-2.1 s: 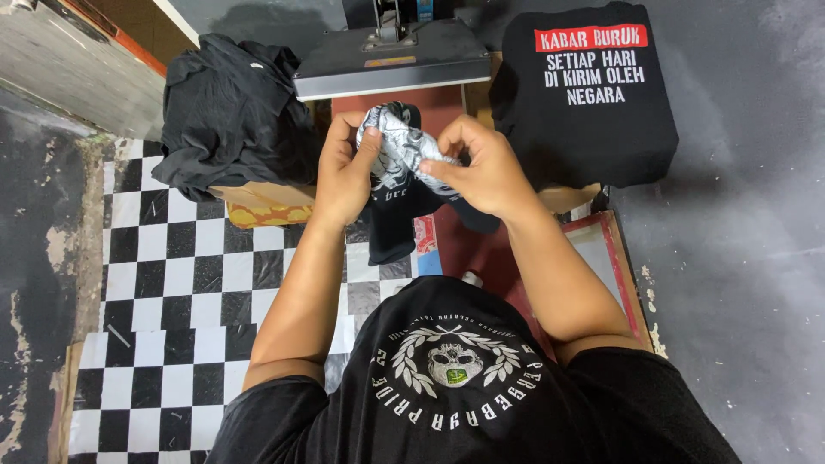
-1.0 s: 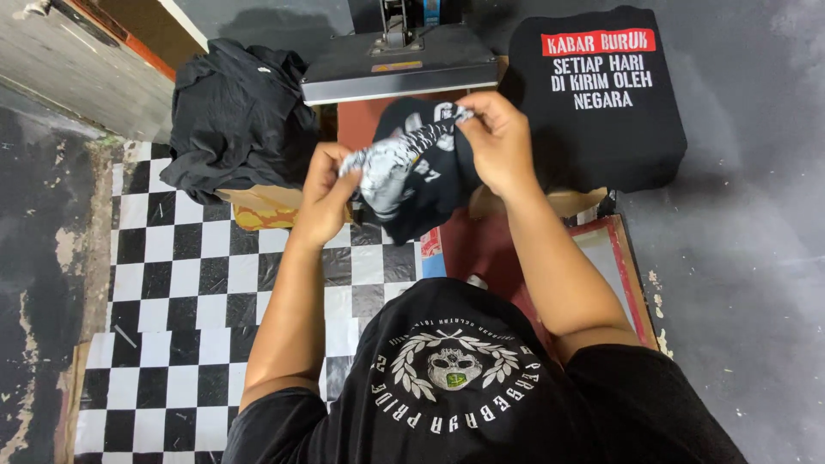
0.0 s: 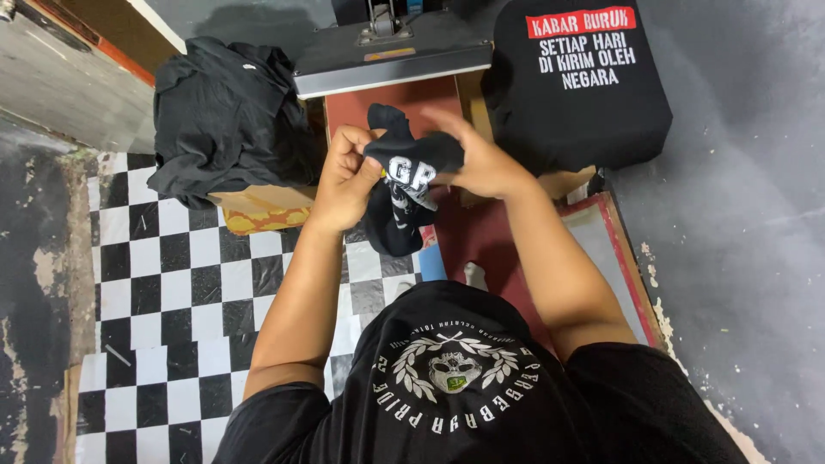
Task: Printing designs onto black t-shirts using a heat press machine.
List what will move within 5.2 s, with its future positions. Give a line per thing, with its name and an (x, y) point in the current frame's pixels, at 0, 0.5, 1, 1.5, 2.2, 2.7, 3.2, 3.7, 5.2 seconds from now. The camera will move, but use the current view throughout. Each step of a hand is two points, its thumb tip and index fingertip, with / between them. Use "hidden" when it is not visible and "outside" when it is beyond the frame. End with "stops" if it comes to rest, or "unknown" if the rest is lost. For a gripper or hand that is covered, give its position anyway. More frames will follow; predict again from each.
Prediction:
black t-shirt with white prints: (402, 178) (413, 183) (414, 179) (443, 177) (466, 184) (491, 170) (437, 197) (377, 197) (394, 201)
left hand: (379, 156)/(373, 148) (382, 194)/(373, 160) (368, 189)/(355, 169) (371, 155)/(342, 137) (392, 187)/(375, 165) (495, 237)/(481, 221) (418, 149)/(410, 136) (336, 140)/(334, 130) (293, 185)/(288, 178)
right hand: (430, 181)/(425, 117) (429, 151)/(433, 130) (462, 137)/(472, 122) (498, 159)/(507, 150) (559, 120)/(576, 117) (524, 115)/(518, 105) (447, 163)/(448, 127) (428, 170)/(431, 169) (484, 171)/(490, 168)

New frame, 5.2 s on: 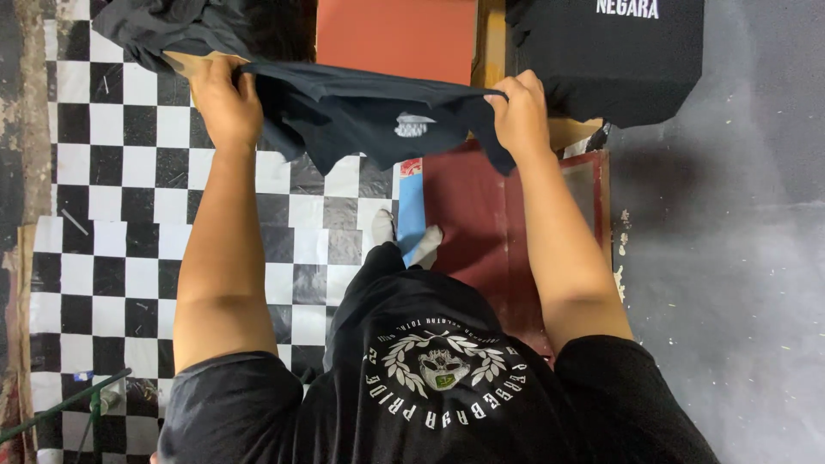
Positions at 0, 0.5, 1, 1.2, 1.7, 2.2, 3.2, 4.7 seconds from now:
black t-shirt with white prints: (374, 116) (380, 113) (369, 54) (373, 48) (383, 63) (384, 49) (388, 72) (402, 53)
left hand: (247, 74)/(241, 64) (259, 106)/(255, 97) (258, 25)/(255, 15) outside (329, 99)/(315, 109) (316, 87)/(307, 99) (287, 71)/(282, 64) (314, 109)/(303, 115)
right hand: (489, 94)/(496, 91) (500, 105)/(502, 98) (498, 25)/(499, 18) outside (457, 96)/(474, 101) (461, 90)/(475, 93) (502, 82)/(512, 86) (479, 126)/(493, 124)

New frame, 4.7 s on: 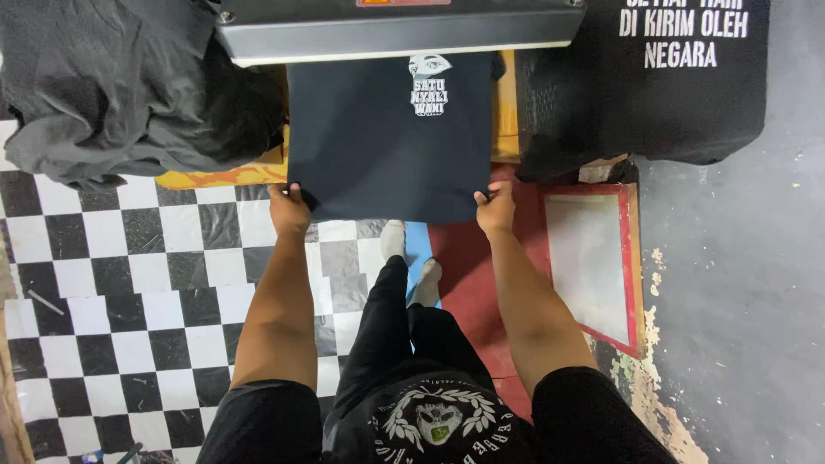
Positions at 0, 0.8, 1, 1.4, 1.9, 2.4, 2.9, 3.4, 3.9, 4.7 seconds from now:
black t-shirt with white prints: (391, 135) (395, 146) (392, 138) (388, 128) (408, 108) stops
heat press lid with lever handle: (402, 19) (402, 19) (402, 19) (402, 19) (402, 19) (402, 19) (402, 19) (402, 19) outside outside
left hand: (295, 180)/(283, 184) (320, 183)/(310, 188) (317, 165)/(303, 168) (326, 184)/(317, 145) (359, 183)/(339, 148) (401, 178)/(388, 139) (440, 89)/(431, 28) outside outside outside
right hand: (476, 190)/(490, 188) (475, 175)/(479, 176) (470, 167)/(478, 159) (459, 171)/(472, 133) (438, 176)/(447, 140) (468, 158)/(483, 112) (500, 70)/(524, 6) outside outside outside

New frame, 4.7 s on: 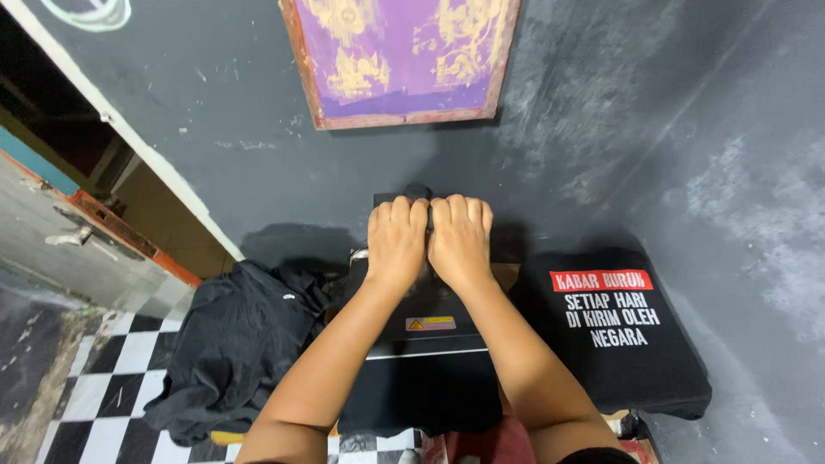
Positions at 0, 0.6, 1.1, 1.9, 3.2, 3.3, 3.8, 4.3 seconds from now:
heat press lid with lever handle: (427, 294) (422, 323) (421, 326) (416, 317) (418, 324) stops
left hand: (420, 226)/(423, 200) (415, 308)/(418, 282) (409, 404)/(416, 369) (406, 392)/(409, 392) stops
right hand: (437, 219)/(434, 204) (435, 310)/(429, 286) (434, 409)/(429, 372) (427, 396)/(425, 397) stops

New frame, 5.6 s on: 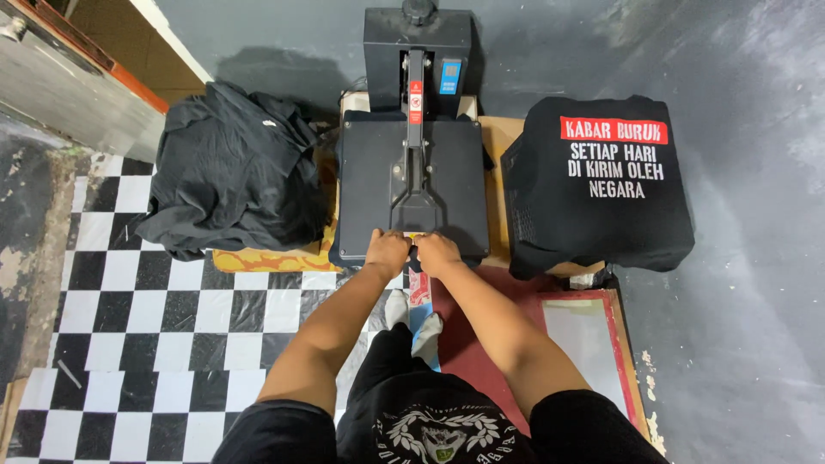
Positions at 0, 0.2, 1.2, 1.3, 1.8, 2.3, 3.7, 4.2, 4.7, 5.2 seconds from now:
black t-shirt with white prints: (336, 258) (336, 258) (336, 258) (336, 258) (336, 258) (336, 258) (336, 258) (415, 229) (416, 249) (407, 245)
heat press lid with lever handle: (414, 187) (412, 185) (410, 160) (408, 151) (410, 136) (416, 142) stops
left hand: (405, 258)/(405, 249) (405, 260)/(403, 247) (400, 93)/(387, 69) (398, 67)/(384, 51) (403, 19)/(388, 0) (400, 39)/outside (384, 249)/(380, 230) (352, 254)/(341, 261) (390, 275)/(379, 250) (355, 293)/(324, 272)
right hand: (423, 255)/(417, 244) (421, 255)/(406, 240) (427, 97)/(435, 73) (429, 72)/(438, 54) (437, 34)/(444, 16) (449, 44)/outside (443, 250)/(448, 227) (475, 249)/(492, 244) (436, 273)/(444, 247) (462, 295)/(484, 277)

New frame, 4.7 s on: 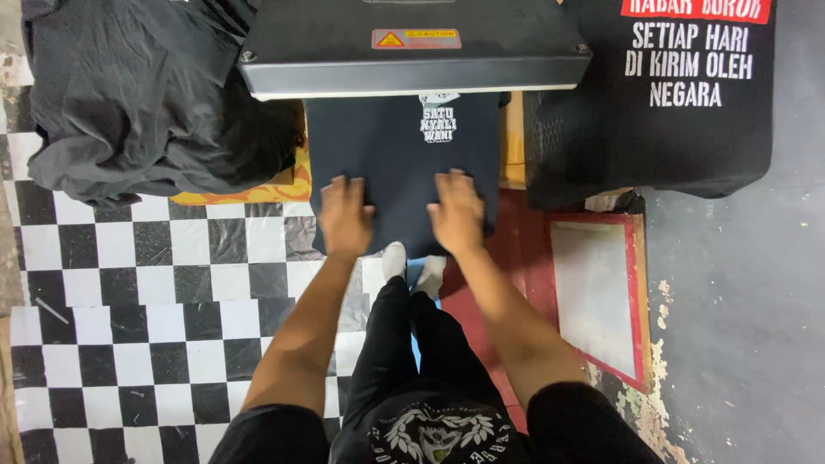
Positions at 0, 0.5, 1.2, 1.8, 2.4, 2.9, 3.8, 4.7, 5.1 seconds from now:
black t-shirt with white prints: (404, 174) (391, 171) (390, 135) (386, 169) stops
heat press lid with lever handle: (415, 32) (415, 32) (415, 32) (415, 32) (415, 32) (415, 32) outside outside (361, 67)
left hand: (372, 207)/(357, 177) (332, 228)/(290, 204) (325, 180)/(290, 147) (313, 193)/(301, 155) (390, 211)/(388, 169) (380, 149)/(375, 114) outside outside outside
right hand: (430, 205)/(441, 172) (461, 227)/(488, 205) (469, 172)/(492, 153) (469, 186)/(476, 151) (417, 196)/(421, 164) (403, 126)/(404, 100) outside outside outside

